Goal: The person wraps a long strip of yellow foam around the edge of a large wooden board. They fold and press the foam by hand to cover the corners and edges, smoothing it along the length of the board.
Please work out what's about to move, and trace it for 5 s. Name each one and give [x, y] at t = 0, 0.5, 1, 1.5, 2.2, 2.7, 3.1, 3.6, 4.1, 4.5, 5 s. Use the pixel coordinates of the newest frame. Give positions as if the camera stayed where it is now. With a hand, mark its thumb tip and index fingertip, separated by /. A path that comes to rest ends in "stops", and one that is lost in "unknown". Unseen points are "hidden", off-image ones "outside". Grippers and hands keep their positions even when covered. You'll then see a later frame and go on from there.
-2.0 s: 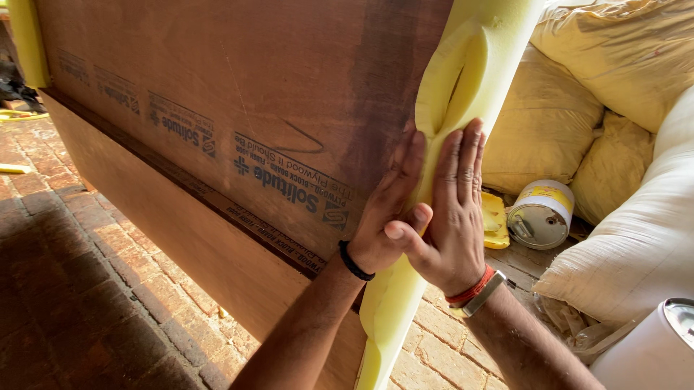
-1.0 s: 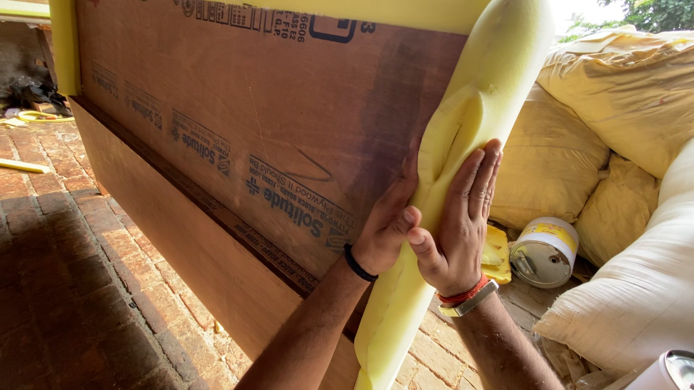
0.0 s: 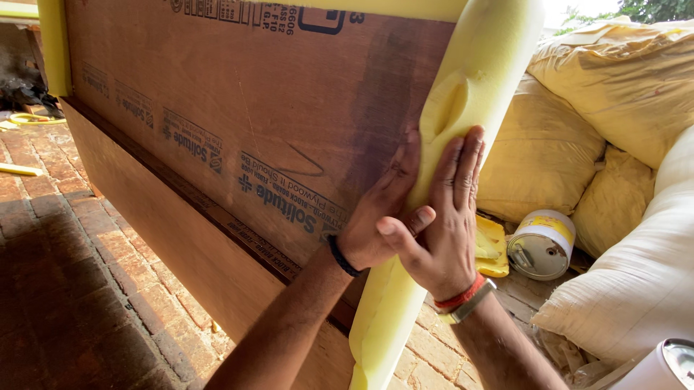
yellow foam edge strip: [427, 190] [431, 190] [430, 192] [424, 192] [431, 192] [421, 195] [426, 194] [424, 207] [401, 228] [385, 266] [379, 287]
left hand: [427, 211]/[419, 133] [406, 197]/[392, 120] [435, 171]/[416, 92] [430, 168]/[424, 100] [446, 150]/[433, 86] [435, 148]/[433, 72] [424, 121]/[441, 66] [457, 104]/[423, 40] [401, 260]/[372, 204] [384, 294]/[361, 246] [363, 319]/[355, 271]
right hand: [384, 222]/[462, 136] [416, 216]/[474, 133] [401, 187]/[477, 94] [378, 183]/[466, 91] [406, 159]/[475, 72] [410, 157]/[466, 67] [406, 163]/[462, 71] [441, 183]/[485, 102] [403, 260]/[437, 180] [368, 336]/[396, 272] [362, 363]/[396, 296]

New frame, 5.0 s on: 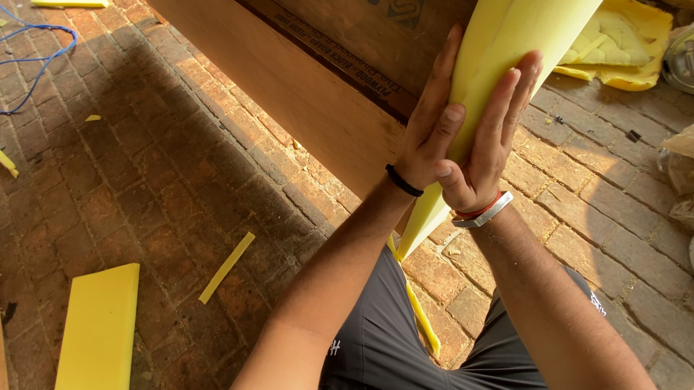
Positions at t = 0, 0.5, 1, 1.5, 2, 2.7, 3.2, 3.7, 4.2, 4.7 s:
yellow foam edge strip: [488, 60] [512, 30] outside outside hidden outside hidden outside hidden hidden
left hand: [455, 110]/[448, 41] [422, 106]/[463, 46] [467, 87]/[463, 10] outside unknown
right hand: [448, 166]/[515, 75] [439, 163]/[512, 75] [441, 170]/[502, 89] [476, 140]/[528, 76] unknown

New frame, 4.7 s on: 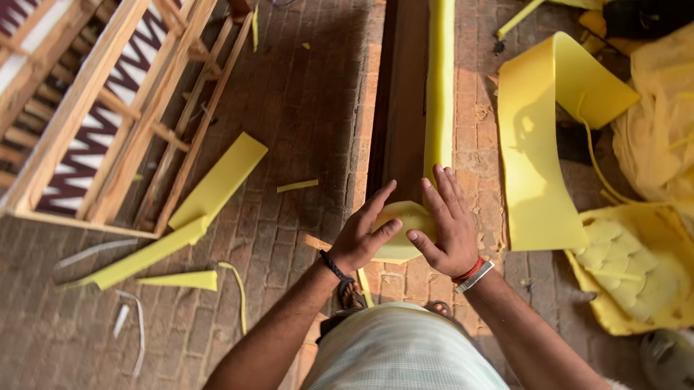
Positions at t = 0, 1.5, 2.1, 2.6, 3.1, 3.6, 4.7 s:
yellow foam edge strip: [402, 230] [426, 223] [416, 225] [406, 225] [392, 223] [388, 227] [380, 221]
left hand: [401, 223]/[391, 181] [416, 229]/[389, 168] [401, 228]/[383, 164] [395, 212]/[377, 152] [399, 224]/[380, 176] [405, 233]/[390, 171] [381, 223]/[349, 171]
right hand: [409, 231]/[425, 180] [425, 241]/[429, 201] [440, 243]/[443, 200] [386, 239]/[365, 166] [391, 230]/[382, 177] [399, 226]/[389, 168] [381, 222]/[373, 175]

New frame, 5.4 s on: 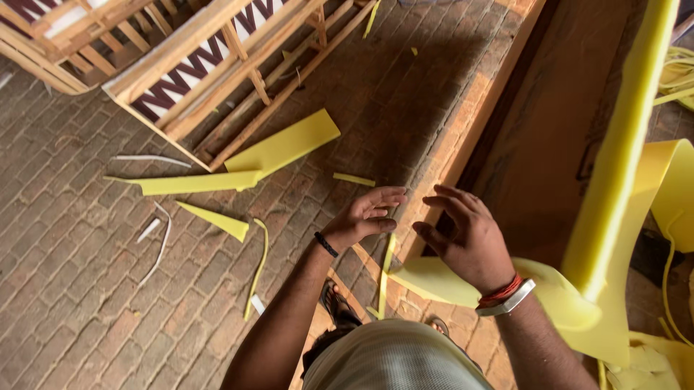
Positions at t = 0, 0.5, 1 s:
left hand: [397, 224]/[404, 189] [325, 130]/[342, 102] outside
right hand: [417, 228]/[429, 199] [385, 129]/[378, 125] outside

